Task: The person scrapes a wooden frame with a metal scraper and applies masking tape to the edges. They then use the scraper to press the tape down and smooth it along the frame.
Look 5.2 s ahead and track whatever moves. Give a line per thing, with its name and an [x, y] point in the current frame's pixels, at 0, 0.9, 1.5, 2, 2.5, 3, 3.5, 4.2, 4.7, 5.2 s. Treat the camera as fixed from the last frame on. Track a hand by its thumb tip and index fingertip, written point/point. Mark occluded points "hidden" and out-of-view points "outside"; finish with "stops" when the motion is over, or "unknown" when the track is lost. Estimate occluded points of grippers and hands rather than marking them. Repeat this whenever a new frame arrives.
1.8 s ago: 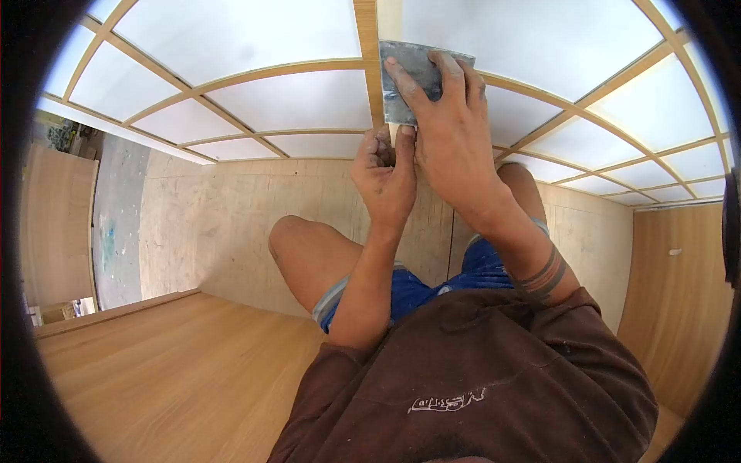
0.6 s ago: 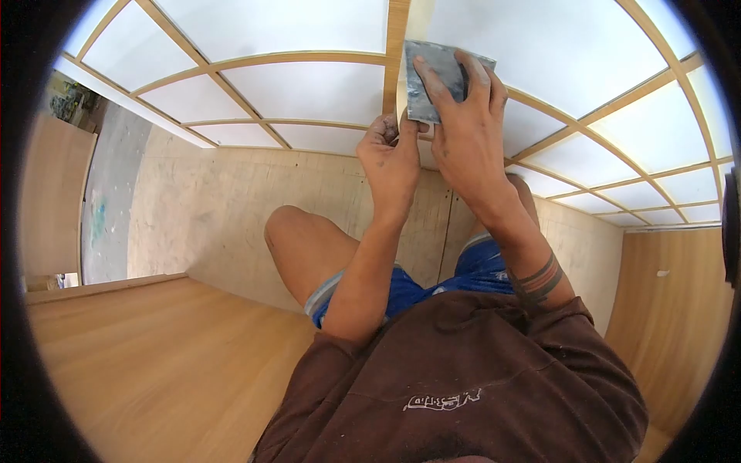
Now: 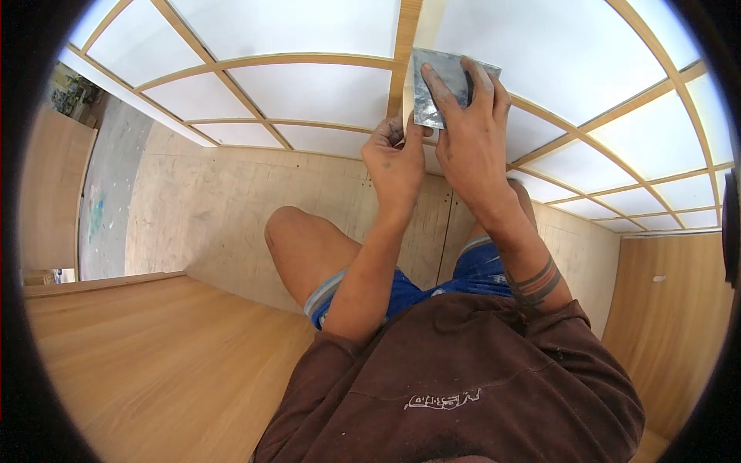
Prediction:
metal scraper blade: [452, 89] [458, 73] [447, 97] [445, 101] [443, 98] [444, 93] [447, 87] [453, 99] [449, 95] [446, 92]
roll of cream masking tape: [409, 118] [411, 111] [409, 126] [408, 130] [410, 124] [411, 120] [416, 122] [417, 141] [412, 125] [410, 121]
left hand: [417, 113]/[422, 124] [421, 112]/[425, 129] [420, 120]/[423, 124] [419, 123]/[420, 123] [423, 117]/[420, 120] [422, 115]/[422, 118] [420, 119]/[420, 121] [423, 151]/[419, 156] [414, 123]/[420, 137] [417, 122]/[416, 125]
right hand: [443, 121]/[427, 68] [455, 105]/[432, 52] [448, 123]/[426, 76] [448, 129]/[426, 81] [458, 117]/[429, 69] [449, 120]/[436, 72] [454, 118]/[437, 68] [470, 135]/[445, 74] [464, 121]/[438, 70] [462, 117]/[434, 66]

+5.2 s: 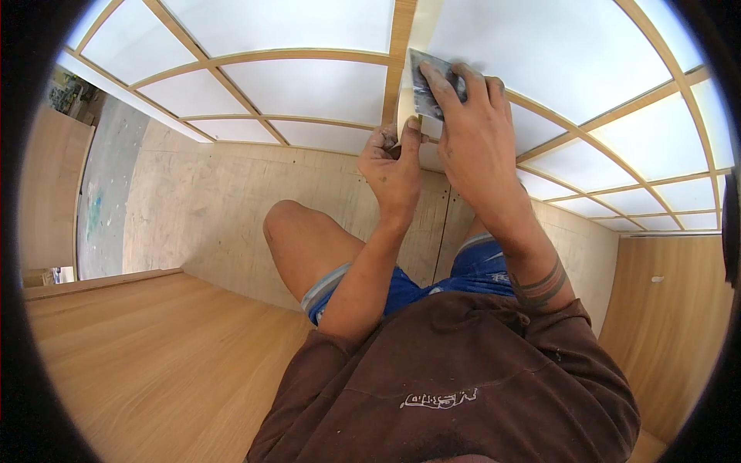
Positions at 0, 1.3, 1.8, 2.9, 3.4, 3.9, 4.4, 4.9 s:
metal scraper blade: [443, 89] [439, 93] [436, 101] [434, 82] [432, 79] [432, 80] [449, 89] [436, 81]
roll of cream masking tape: [406, 118] [405, 121] [407, 132] [409, 111] [405, 102] [405, 100] [410, 104] [409, 105]
left hand: [413, 120]/[413, 123] [413, 118]/[417, 124] [420, 123]/[415, 119] [418, 117]/[411, 112] [424, 115]/[416, 107] stops
right hand: [459, 115]/[431, 63] [434, 120]/[427, 69] [438, 114]/[430, 73] [459, 110]/[438, 69] [454, 105]/[435, 66] [445, 107]/[441, 73] [474, 112]/[451, 69] [450, 106]/[436, 67]

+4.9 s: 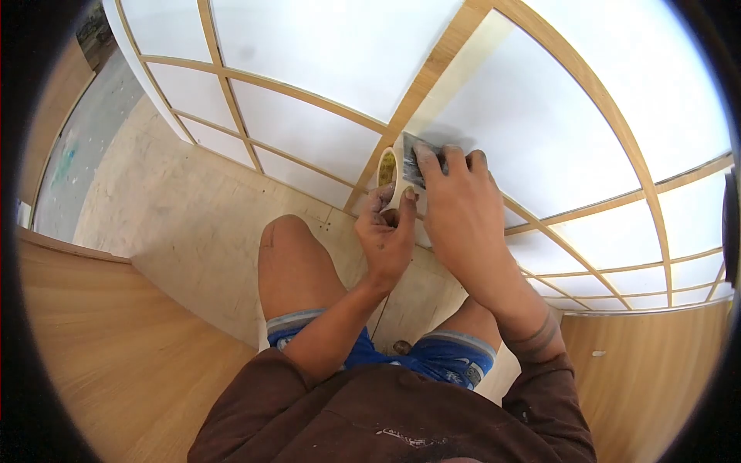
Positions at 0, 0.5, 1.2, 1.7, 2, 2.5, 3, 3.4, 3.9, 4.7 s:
metal scraper blade: [425, 164] [420, 163] [420, 163] [421, 162] [420, 162] [422, 160] [525, 197] [525, 269] [496, 308] [503, 316]
roll of cream masking tape: [393, 177] [395, 176] [397, 174] [399, 180] [397, 185] [457, 278] [423, 224] [448, 238] [467, 262] [470, 275]
left hand: [408, 190]/[401, 181] [410, 190]/[403, 184] [408, 188]/[403, 179] [433, 205]/[424, 191] [402, 192]/[401, 190] [468, 279]/[471, 269] [428, 258]/[419, 247] [445, 269]/[435, 261] [452, 288]/[447, 279] [452, 299]/[453, 290]
right hand: [430, 189]/[429, 151] [425, 187]/[428, 152] [428, 191]/[427, 150] [438, 193]/[429, 146] [437, 191]/[428, 147] [440, 184]/[433, 153] [527, 206]/[532, 183] [525, 271]/[543, 262] [510, 262]/[489, 243] [505, 271]/[497, 272]

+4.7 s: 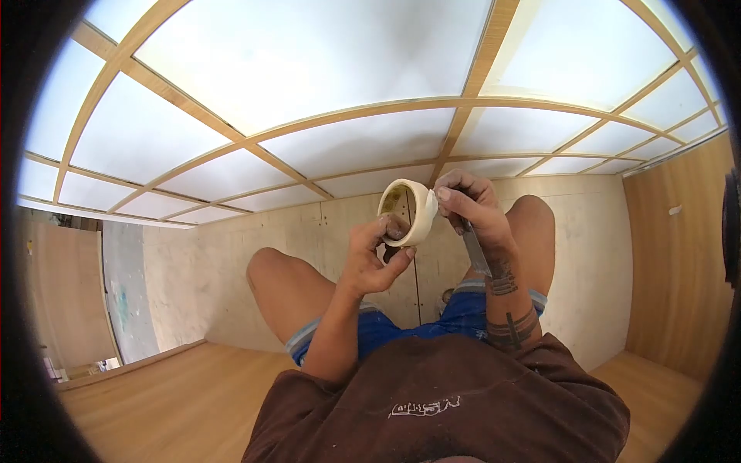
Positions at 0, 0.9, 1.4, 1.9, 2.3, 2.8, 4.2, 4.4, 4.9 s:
metal scraper blade: [472, 243] [459, 249] [460, 256] [444, 256] [466, 250] [463, 250] [497, 235] [497, 234] [488, 234]
roll of cream masking tape: [406, 212] [405, 225] [408, 232] [395, 214] [381, 219] [437, 173] [480, 130] [478, 128] [471, 127]
left hand: [409, 246]/[403, 236] [404, 207]/[401, 191] [404, 215]/[400, 212] [391, 212]/[388, 209] [374, 198]/[367, 198] [422, 109]/[411, 105] outside outside outside
right hand: [441, 187]/[436, 193] [417, 202]/[416, 208] [416, 207]/[413, 211] [408, 205]/[407, 204] [431, 181]/[426, 180] [426, 194]/[430, 186] [488, 139]/[479, 156] [488, 136]/[478, 153] [478, 133]/[469, 153]

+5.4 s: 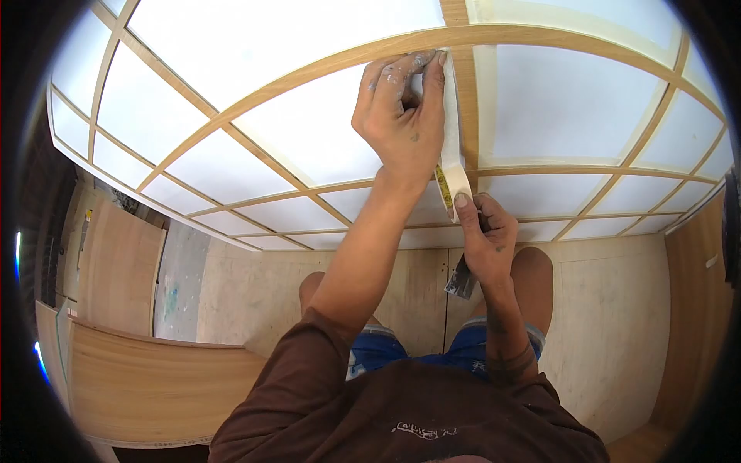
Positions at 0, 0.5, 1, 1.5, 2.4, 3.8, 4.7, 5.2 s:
left hand: [438, 58]/[427, 51] [437, 58]/[426, 50] [440, 58]/[426, 54] [440, 52]/[418, 56] [438, 84]/[443, 63] [439, 88]/[434, 81] [442, 122]/[444, 85] [443, 119]/[446, 83]

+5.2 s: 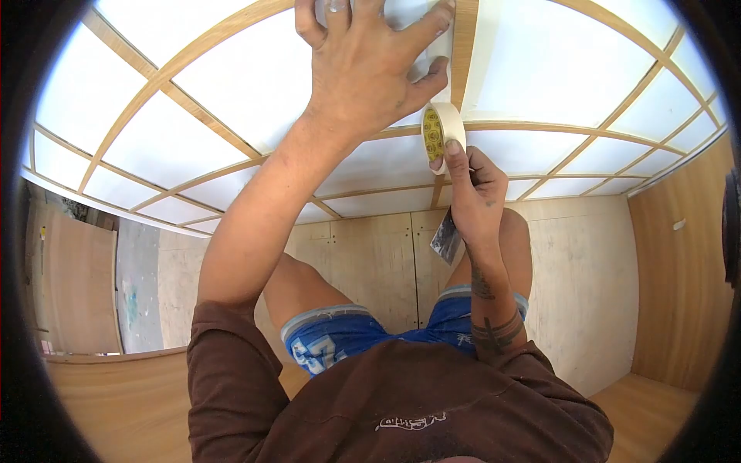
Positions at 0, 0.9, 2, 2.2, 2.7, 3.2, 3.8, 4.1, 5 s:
roll of cream masking tape: [443, 138] [440, 155] [433, 167] stops
right hand: [447, 142]/[437, 164] [447, 161]/[448, 173] [440, 142]/[441, 167] stops

